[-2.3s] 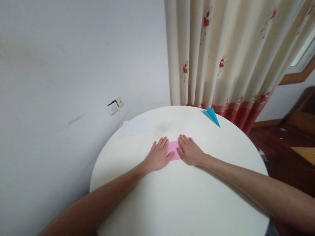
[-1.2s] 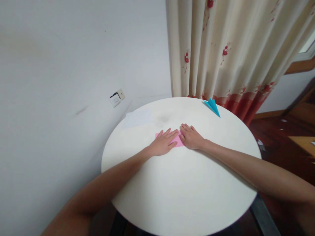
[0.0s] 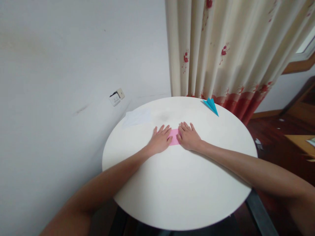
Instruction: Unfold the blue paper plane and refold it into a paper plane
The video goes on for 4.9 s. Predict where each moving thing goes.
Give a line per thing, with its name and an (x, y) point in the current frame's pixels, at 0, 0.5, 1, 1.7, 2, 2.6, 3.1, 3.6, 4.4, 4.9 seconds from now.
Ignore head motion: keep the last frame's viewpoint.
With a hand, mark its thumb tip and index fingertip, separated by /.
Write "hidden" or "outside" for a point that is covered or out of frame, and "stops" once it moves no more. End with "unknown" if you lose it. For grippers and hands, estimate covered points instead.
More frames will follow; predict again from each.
left hand: (172, 136)/(173, 128) (176, 139)/(175, 129) (175, 140)/(177, 131) (174, 140)/(168, 129) (175, 144)/(177, 133) (177, 144)/(173, 131) (177, 142)/(176, 130) (177, 140)/(175, 130) (177, 143)/(176, 132) (178, 142)/(178, 130)
right hand: (178, 134)/(179, 127) (175, 137)/(175, 128) (178, 134)/(178, 127) (180, 133)/(179, 126) (178, 135)/(176, 128) (174, 138)/(173, 130) (175, 137)/(174, 129) (176, 137)/(175, 129) (177, 138)/(177, 129) (182, 136)/(178, 126)

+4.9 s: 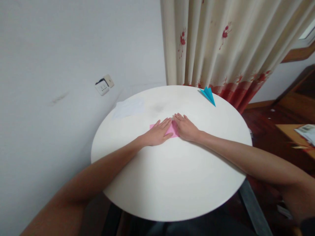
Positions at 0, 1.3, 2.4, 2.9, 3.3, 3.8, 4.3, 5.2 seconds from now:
left hand: (173, 134)/(172, 121) (172, 133)/(170, 121) (172, 134)/(173, 121) (173, 134)/(174, 121) (173, 133)/(170, 120) (171, 130)/(166, 118) (172, 131)/(171, 120) (174, 134)/(178, 125)
right hand: (177, 128)/(173, 117) (172, 127)/(172, 119) (173, 127)/(173, 118) (184, 114)/(184, 117) (181, 119)/(179, 112) (172, 124)/(173, 131) (175, 133)/(175, 117) (177, 129)/(177, 115)

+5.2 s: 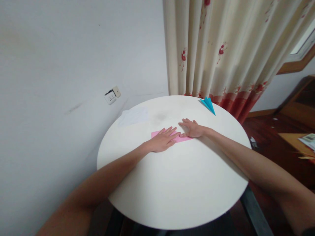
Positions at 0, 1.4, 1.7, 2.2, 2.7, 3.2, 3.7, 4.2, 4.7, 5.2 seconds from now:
left hand: (176, 142)/(180, 133) (176, 142)/(179, 132) (176, 142)/(179, 132) (176, 141)/(172, 128) (174, 138)/(168, 126) (174, 138)/(172, 127) (168, 131)/(165, 124) (173, 135)/(173, 127) stops
right hand: (179, 137)/(179, 123) (185, 131)/(183, 121) (176, 136)/(175, 124) (176, 135)/(173, 127) (174, 138)/(170, 130) (173, 138)/(170, 129) (173, 138)/(170, 130) (173, 137)/(171, 127) (172, 137)/(172, 127) (179, 132)/(178, 125)

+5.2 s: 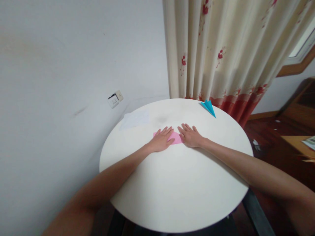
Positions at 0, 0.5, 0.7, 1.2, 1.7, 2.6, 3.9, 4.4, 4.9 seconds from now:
pink paper sheet: (173, 138) (174, 139) (174, 138) (174, 138) (173, 138) (173, 138) (175, 138) (172, 127) (173, 126)
left hand: (175, 139)/(175, 130) (175, 140)/(178, 133) (176, 140)/(177, 131) (176, 140)/(177, 131) (176, 140)/(177, 132) (176, 140)/(176, 130) (179, 141)/(177, 128) (161, 121)/(158, 115) (165, 123)/(166, 119)
right hand: (180, 134)/(179, 128) (178, 133)/(177, 127) (179, 134)/(178, 127) (189, 139)/(185, 126) (178, 134)/(175, 128) (177, 135)/(175, 130) (180, 139)/(183, 140) (178, 128)/(183, 131) (179, 124)/(183, 128)

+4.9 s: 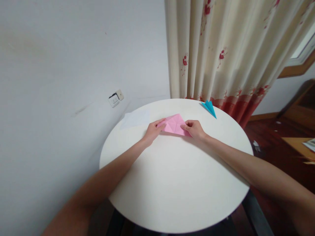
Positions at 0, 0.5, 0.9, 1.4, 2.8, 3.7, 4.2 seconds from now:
pink paper sheet: (174, 126) (174, 131) (174, 140) (178, 138) (177, 143) (175, 142) (175, 142)
left hand: (166, 123)/(166, 120) (171, 133)/(168, 138) (174, 137)/(171, 143) (174, 134)/(172, 144) (174, 141)/(180, 135) (175, 144)/(178, 132) (174, 141)/(175, 130)
right hand: (180, 125)/(183, 129) (178, 129)/(182, 131) (175, 135)/(177, 136) (177, 129)/(181, 132) (182, 134)/(181, 128) (175, 137)/(175, 128) (177, 135)/(176, 128)

